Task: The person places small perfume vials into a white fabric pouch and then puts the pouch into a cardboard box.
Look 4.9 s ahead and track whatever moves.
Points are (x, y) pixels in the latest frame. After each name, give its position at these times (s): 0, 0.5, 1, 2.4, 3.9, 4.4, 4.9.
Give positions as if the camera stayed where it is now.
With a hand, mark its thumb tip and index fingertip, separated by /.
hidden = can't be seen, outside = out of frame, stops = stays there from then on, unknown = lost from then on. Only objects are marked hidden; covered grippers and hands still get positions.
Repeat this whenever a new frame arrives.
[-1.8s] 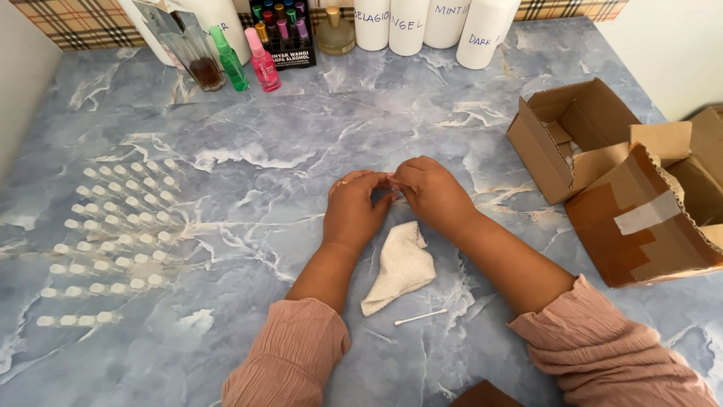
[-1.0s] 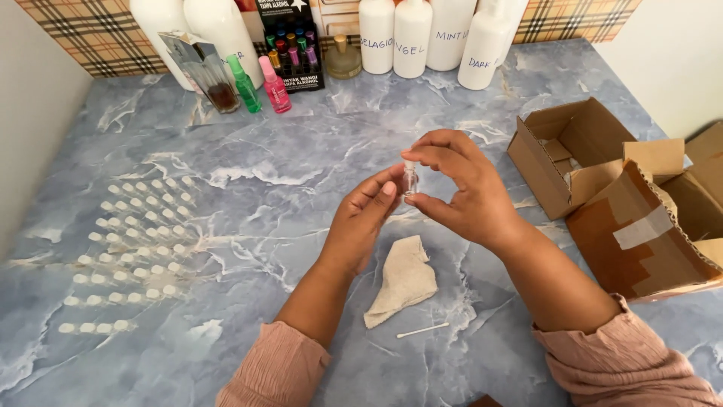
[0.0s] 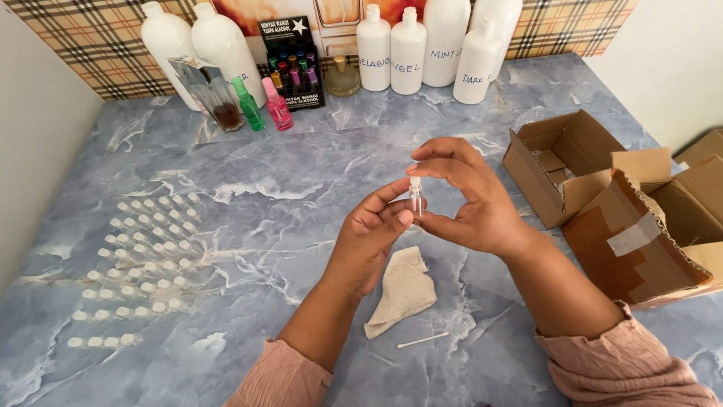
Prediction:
small clear vial with white cap: (416, 197) (409, 196) (408, 197) (389, 214) (154, 330) stops
left hand: (412, 215)/(410, 180) (405, 213)/(397, 180) (407, 211)/(402, 180) (393, 220)/(387, 203) (159, 362)/(153, 339) (163, 358)/(157, 336) (169, 364)/(171, 358)
right hand: (412, 210)/(413, 172) (410, 205)/(402, 176) (407, 209)/(402, 177) (395, 232)/(379, 192) (192, 332)/(170, 304) (191, 335)/(170, 304) (201, 348)/(185, 309)

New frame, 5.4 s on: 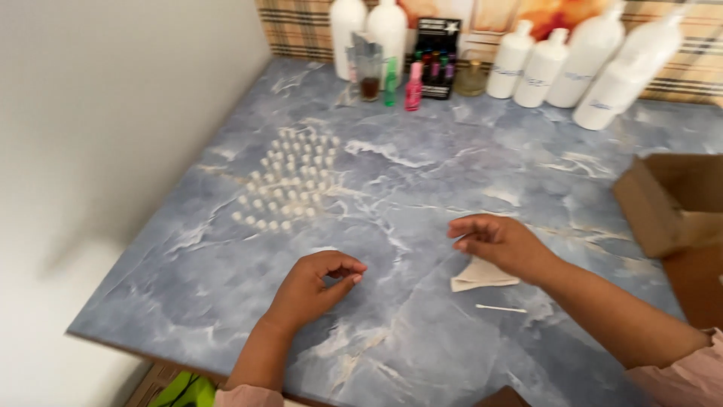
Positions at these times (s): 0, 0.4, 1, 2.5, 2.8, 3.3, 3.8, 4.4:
left hand: (358, 276)/(364, 269) (520, 242)/(536, 217) (527, 245)/(547, 218) outside outside outside outside outside
right hand: (463, 246)/(452, 224) (506, 246)/(503, 228) (509, 252)/(504, 233) outside outside outside outside outside

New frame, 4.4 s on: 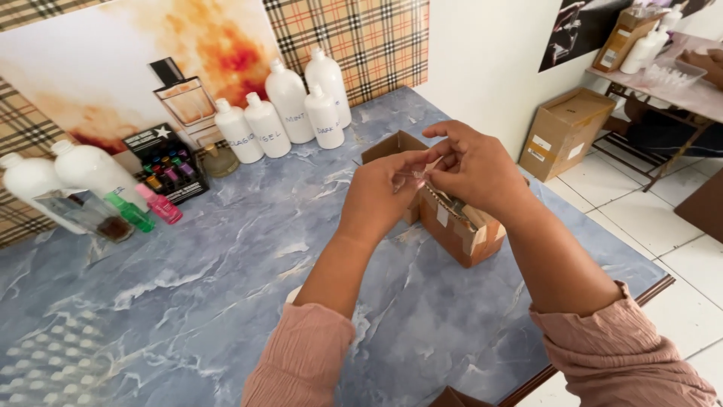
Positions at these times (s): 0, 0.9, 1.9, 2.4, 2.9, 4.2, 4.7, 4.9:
small clear glass vial: (419, 177) (290, 280) (294, 282) (287, 276) (285, 277) (290, 277) stops
white fabric pouch: (294, 296) (294, 296) (294, 296) (295, 318) (306, 318) (303, 293) stops
left hand: (420, 179)/(428, 155) (279, 278)/(280, 266) (289, 280)/(290, 266) (284, 277)/(284, 263) (281, 277)/(280, 265) (293, 280)/(288, 266) stops
right hand: (434, 177)/(426, 138) (308, 286)/(303, 270) (335, 355)/(339, 352) (312, 327)/(301, 306) (309, 268)/(310, 262) (305, 273)/(304, 266) (304, 281)/(301, 265) (305, 279)/(302, 264)

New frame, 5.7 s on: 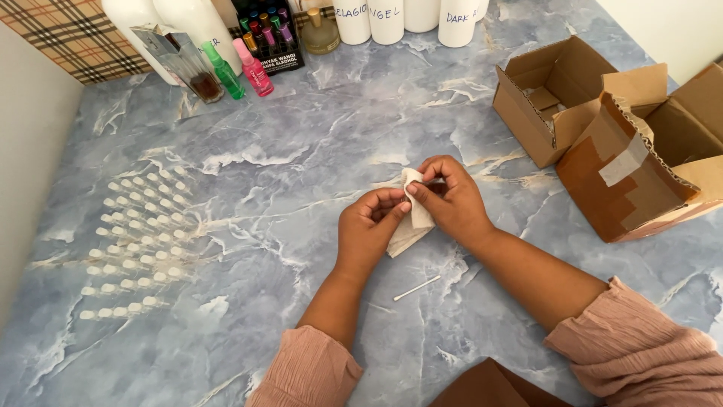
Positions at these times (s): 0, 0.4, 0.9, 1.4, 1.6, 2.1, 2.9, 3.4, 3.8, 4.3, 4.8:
small clear glass vial: (404, 198) (390, 192) (390, 191) (395, 194) (396, 195) (394, 198) (401, 200) (394, 195) (397, 196) (398, 196) (380, 192)
white fabric pouch: (412, 215) (410, 223) (415, 227) (418, 228) (418, 229) (418, 231) (423, 229) (413, 230) (413, 228) (418, 226) (411, 219)
left hand: (409, 205)/(402, 193) (390, 195)/(386, 184) (393, 192)/(385, 185) (398, 200)/(392, 184) (397, 201)/(393, 187) (398, 200)/(391, 192) (405, 205)/(401, 192) (397, 197)/(392, 184) (402, 202)/(395, 185) (406, 202)/(398, 188) (388, 192)/(386, 180)
right hand: (410, 185)/(425, 183) (400, 199)/(399, 184) (398, 202)/(395, 182) (400, 199)/(398, 181) (401, 197)/(400, 183) (398, 208)/(397, 191) (406, 188)/(405, 189) (398, 208)/(398, 192) (403, 193)/(404, 190) (405, 186)/(403, 186) (404, 186)/(403, 179)

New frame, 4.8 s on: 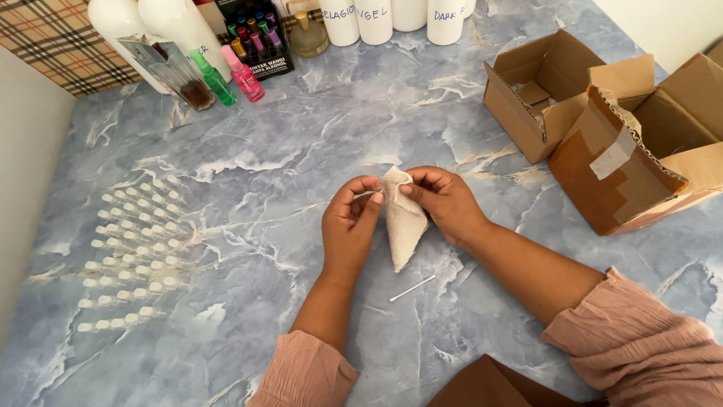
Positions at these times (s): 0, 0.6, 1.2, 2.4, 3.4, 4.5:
small clear glass vial: (371, 193) (386, 199) (387, 202) (379, 196) (376, 196) (373, 202)
white fabric pouch: (403, 219) (401, 228) (402, 231) (393, 245) stops
white cotton swab: (412, 287) (412, 287) (412, 287) (408, 288) (405, 190) (390, 197)
left hand: (379, 193)/(376, 181) (393, 204)/(379, 171) (396, 206)/(388, 175) (388, 200)/(381, 178) stops
right hand: (395, 187)/(393, 180) (390, 202)/(388, 189) (397, 201)/(394, 188) (423, 285)/(418, 277) (422, 189)/(422, 188) (411, 191)/(418, 192)

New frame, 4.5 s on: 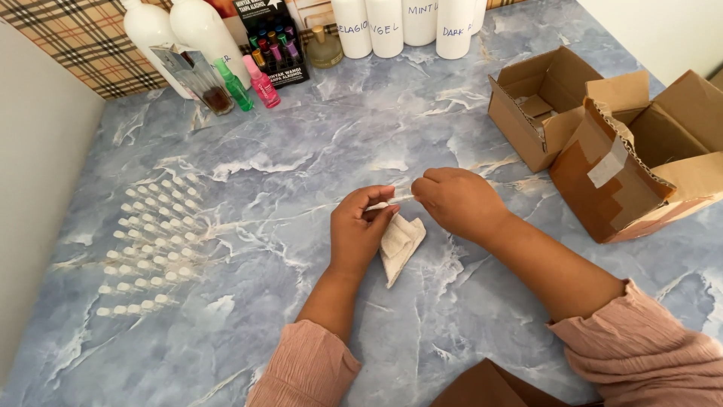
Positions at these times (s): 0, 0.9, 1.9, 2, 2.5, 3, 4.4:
small clear glass vial: (382, 203) (379, 204) (384, 204) (383, 204) (383, 204) (376, 202) (360, 191)
white fabric pouch: (400, 245) (400, 245) (400, 245) (400, 245) (400, 245) (400, 245) (394, 263)
white cotton swab: (398, 200) (399, 197) (397, 200) (397, 201) (399, 203) (410, 193) (423, 293)
left hand: (397, 206)/(390, 189) (393, 205)/(388, 186) (395, 207)/(393, 192) (394, 207)/(393, 192) (395, 209)/(393, 192) (386, 203)/(382, 185) (371, 192)/(361, 177)
right hand: (419, 195)/(425, 197) (423, 191)/(428, 192) (417, 198)/(423, 196) (418, 200)/(423, 199) (419, 200)/(420, 200) (426, 195)/(426, 195) (399, 229)/(388, 222)

